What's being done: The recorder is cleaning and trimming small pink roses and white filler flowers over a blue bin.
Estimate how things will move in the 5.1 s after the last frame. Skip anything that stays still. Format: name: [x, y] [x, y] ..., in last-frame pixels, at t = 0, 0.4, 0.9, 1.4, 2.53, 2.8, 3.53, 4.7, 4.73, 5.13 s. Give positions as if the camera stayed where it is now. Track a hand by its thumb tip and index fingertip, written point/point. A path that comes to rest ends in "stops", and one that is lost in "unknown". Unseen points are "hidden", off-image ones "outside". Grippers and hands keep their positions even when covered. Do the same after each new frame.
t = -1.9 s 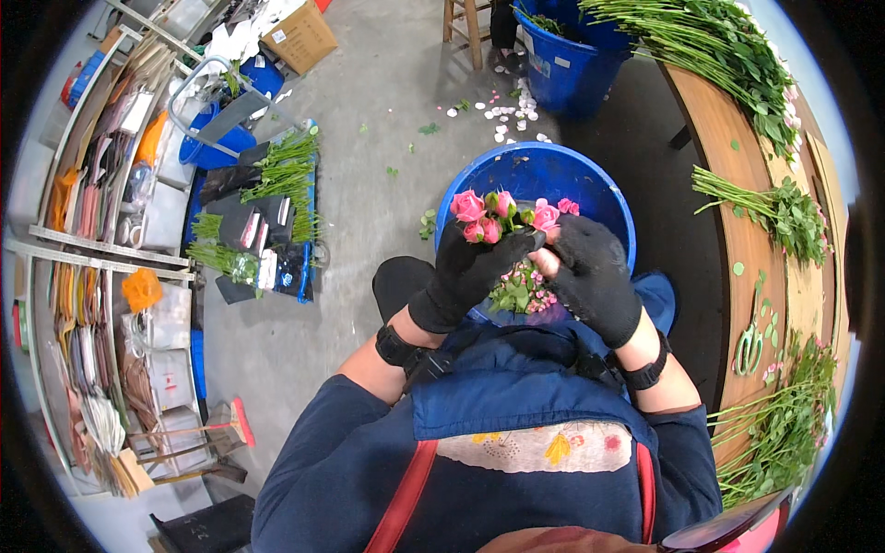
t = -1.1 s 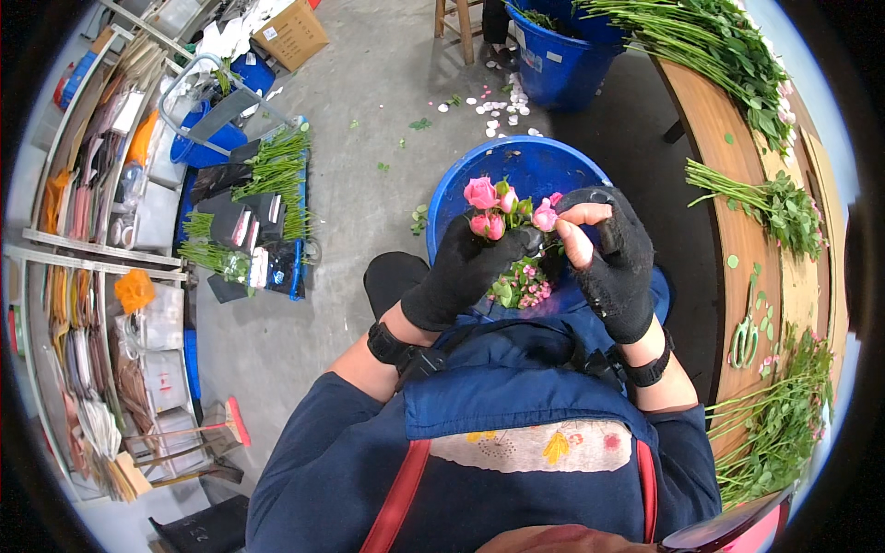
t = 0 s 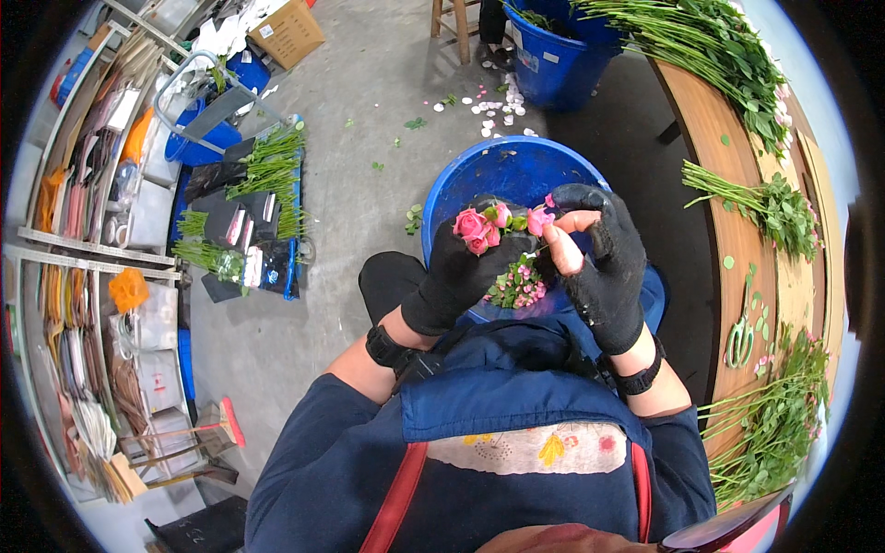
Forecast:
pink spray rose stem: [501, 225] [499, 223] [498, 221] [507, 237] [509, 222] [523, 233] [537, 226] [519, 225] [519, 225] [521, 232]
left hand: [517, 253]/[513, 230] [525, 249]/[514, 227] [526, 248]/[514, 228] [528, 265]/[535, 244] [538, 256]/[544, 227] [544, 269]/[548, 234] [536, 265]/[542, 238] [523, 260]/[530, 243] [523, 261]/[531, 245] [528, 269]/[536, 246]
right hand: [547, 235]/[558, 228] [547, 236]/[557, 231] [550, 237]/[559, 232] [565, 240]/[556, 229] [576, 252]/[576, 249] [537, 253]/[544, 219] [554, 245]/[554, 228] [546, 252]/[553, 241] [547, 253]/[554, 242] [558, 259]/[562, 241]

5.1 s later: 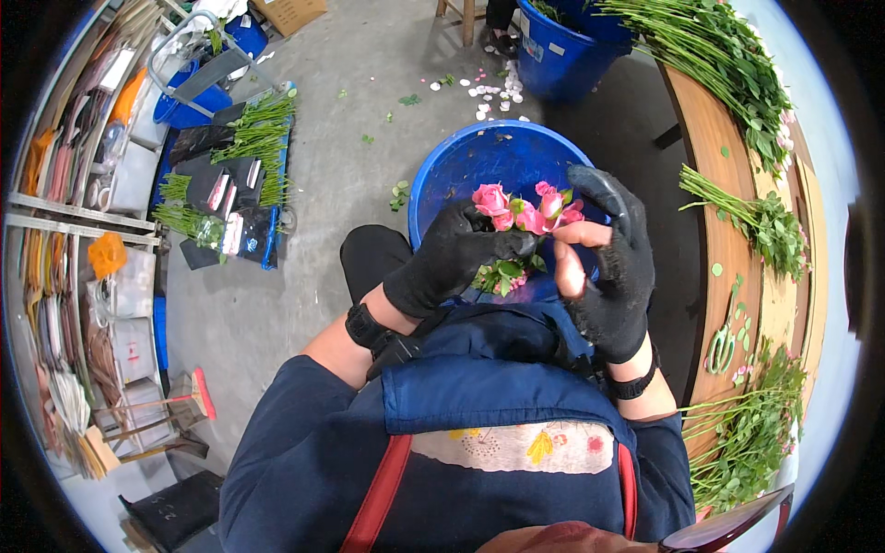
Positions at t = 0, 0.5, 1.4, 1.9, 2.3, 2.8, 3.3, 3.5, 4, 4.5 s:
pink spray rose stem: [523, 213] [524, 219] [538, 223] [531, 227] [520, 223] [523, 230] [523, 231] [518, 226] [524, 225] [522, 216]
left hand: [527, 251]/[536, 229] [527, 249]/[535, 229] [534, 251]/[544, 225] [539, 266]/[549, 231] [539, 263]/[544, 243] [540, 257]/[540, 227] [544, 264]/[550, 238] [544, 263]/[550, 237] [543, 250]/[534, 217] [538, 252]/[536, 221]
right hand: [560, 243]/[567, 225] [544, 244]/[559, 239] [584, 240]/[592, 225] [569, 241]/[577, 228] [563, 245]/[570, 233] [567, 251]/[571, 244] [580, 235]/[580, 233] [601, 224]/[603, 214] [566, 238]/[574, 230] [591, 228]/[599, 217]

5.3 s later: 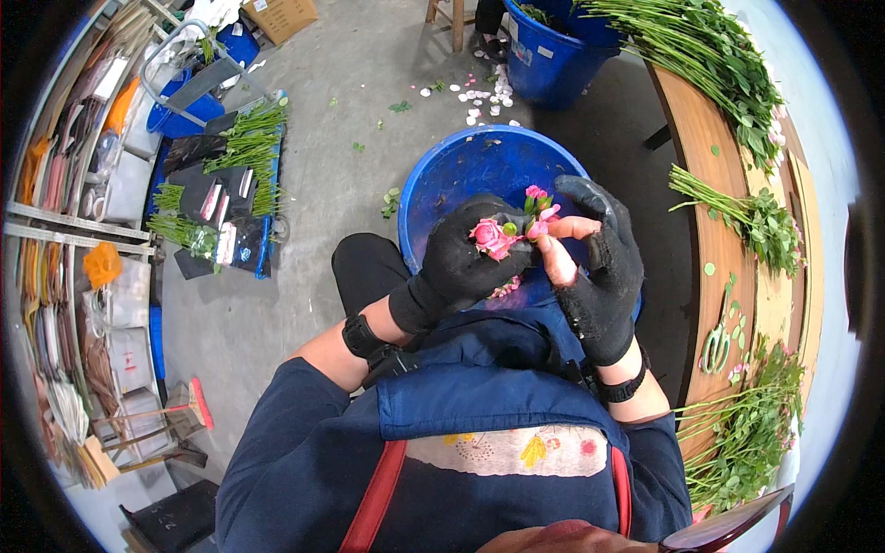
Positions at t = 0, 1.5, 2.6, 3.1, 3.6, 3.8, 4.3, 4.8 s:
pink spray rose stem: [509, 232] [508, 238] [510, 242] [533, 249] [534, 259] [533, 261] [534, 265] [529, 274]
left hand: [529, 259]/[523, 222] [523, 262]/[520, 234] [534, 276]/[544, 247] [524, 263]/[534, 238] [529, 271]/[537, 246] [530, 276]/[539, 250] [525, 274]/[535, 252] [525, 283]/[537, 263]
right hand: [546, 240]/[555, 228] [535, 268]/[543, 259] [523, 261]/[531, 234] [552, 250]/[559, 242] [543, 265]/[553, 247] [547, 265]/[549, 249] [549, 258]/[555, 247] [544, 262]/[548, 253]

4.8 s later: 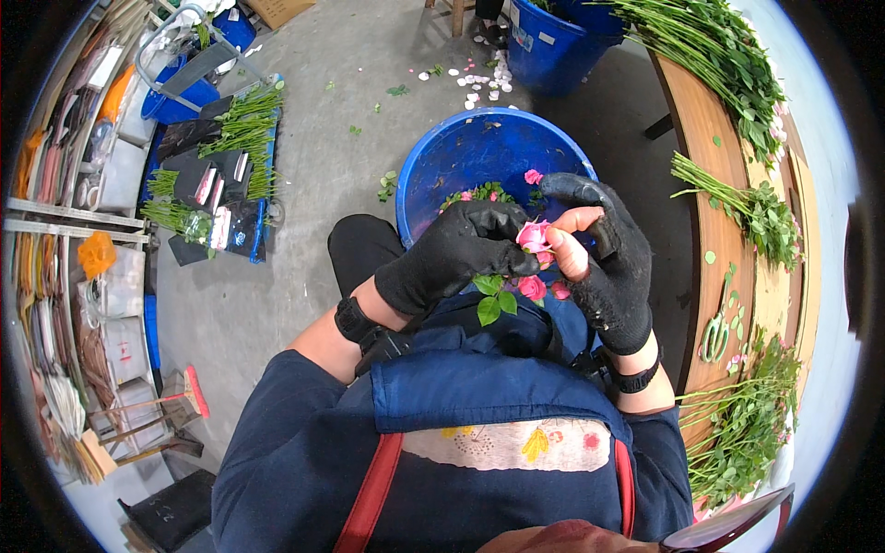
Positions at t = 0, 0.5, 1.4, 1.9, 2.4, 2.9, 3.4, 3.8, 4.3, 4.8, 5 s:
pink spray rose stem: [534, 253] [534, 255] [524, 250] [522, 251] [511, 244] [509, 242] [509, 238] [503, 244] [504, 249] [499, 243] [501, 243]
left hand: [530, 262]/[541, 243] [531, 253]/[541, 232] [528, 241]/[543, 209] [525, 251]/[537, 198] [517, 242]/[527, 182] [515, 251]/[528, 185] [515, 237]/[525, 175] [512, 230]/[519, 169] [520, 233]/[531, 174] [509, 223]/[517, 167] [509, 225]/[517, 171]
right hand: [551, 239]/[554, 230] [588, 217]/[587, 202] [557, 253]/[560, 234] [547, 254]/[553, 237] [537, 258]/[542, 240] [534, 256]/[542, 240] [546, 246]/[553, 237] [564, 213]/[571, 206] [541, 232]/[544, 222] [545, 252]/[557, 245] [545, 238]/[560, 231]

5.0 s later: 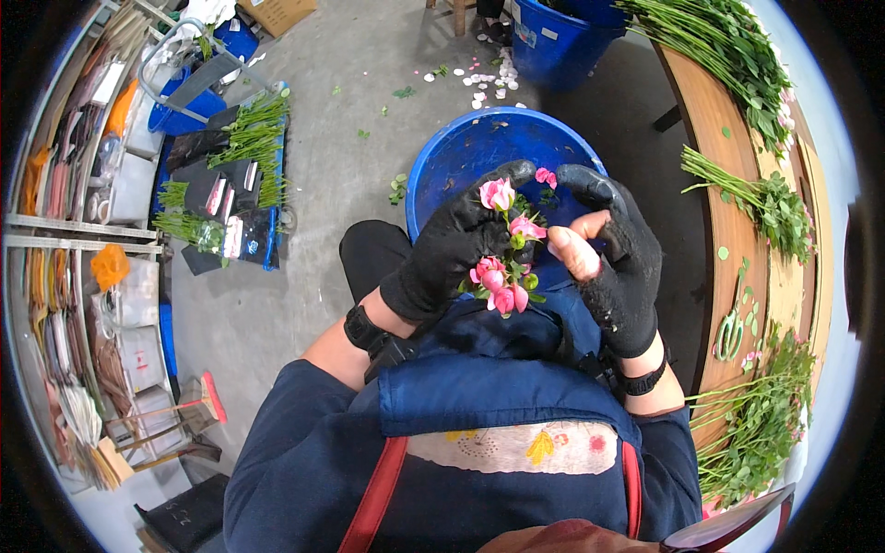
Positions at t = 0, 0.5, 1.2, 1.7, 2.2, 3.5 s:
pink spray rose stem: [507, 249] [513, 243] [517, 250] [525, 242] stops
left hand: [515, 231]/[521, 174] [521, 231]/[520, 170] [526, 233]/[526, 171] [522, 235]/[512, 158] [524, 234]/[510, 160] [525, 234]/[525, 175]
right hand: [551, 243]/[566, 236] [557, 255]/[564, 254] [548, 240]/[553, 228] [569, 240]/[574, 224] [545, 243]/[556, 233] [571, 232]/[576, 223]

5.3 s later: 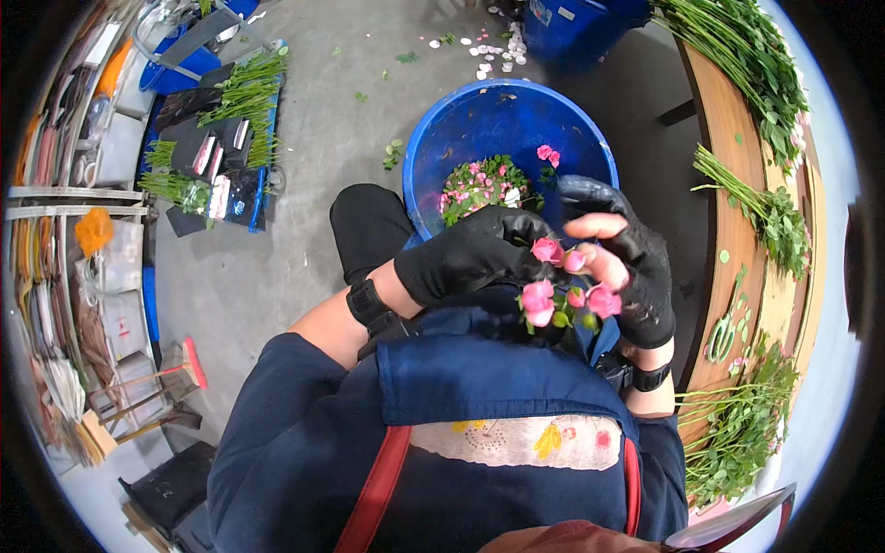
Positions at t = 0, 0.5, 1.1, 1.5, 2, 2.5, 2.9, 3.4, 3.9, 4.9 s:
pink spray rose stem: [563, 283] [541, 284] [536, 274] [541, 268] [539, 275] [530, 265] [522, 185] [576, 92] outside [510, 132]
green-handled scissors: [723, 329] [723, 329] [723, 329] [723, 329] [723, 329] [723, 329] hidden hidden hidden [596, 218]
left hand: [548, 269]/[564, 254] [530, 245]/[551, 245] [531, 257]/[543, 242] [538, 255]/[555, 241] [543, 246]/[554, 240] [542, 242]/[554, 236] [521, 200]/[531, 174] [532, 177]/[545, 154] [492, 93]/[501, 77] [455, 198]/[468, 204]
right hand: [591, 243]/[578, 231] [589, 282]/[570, 273] [558, 236]/[567, 229] [572, 228]/[574, 230] [558, 234]/[573, 221] [582, 223]/[591, 214] [538, 251]/[541, 224] [530, 209]/[528, 205] [722, 281]/[734, 275] [581, 266]/[619, 217]

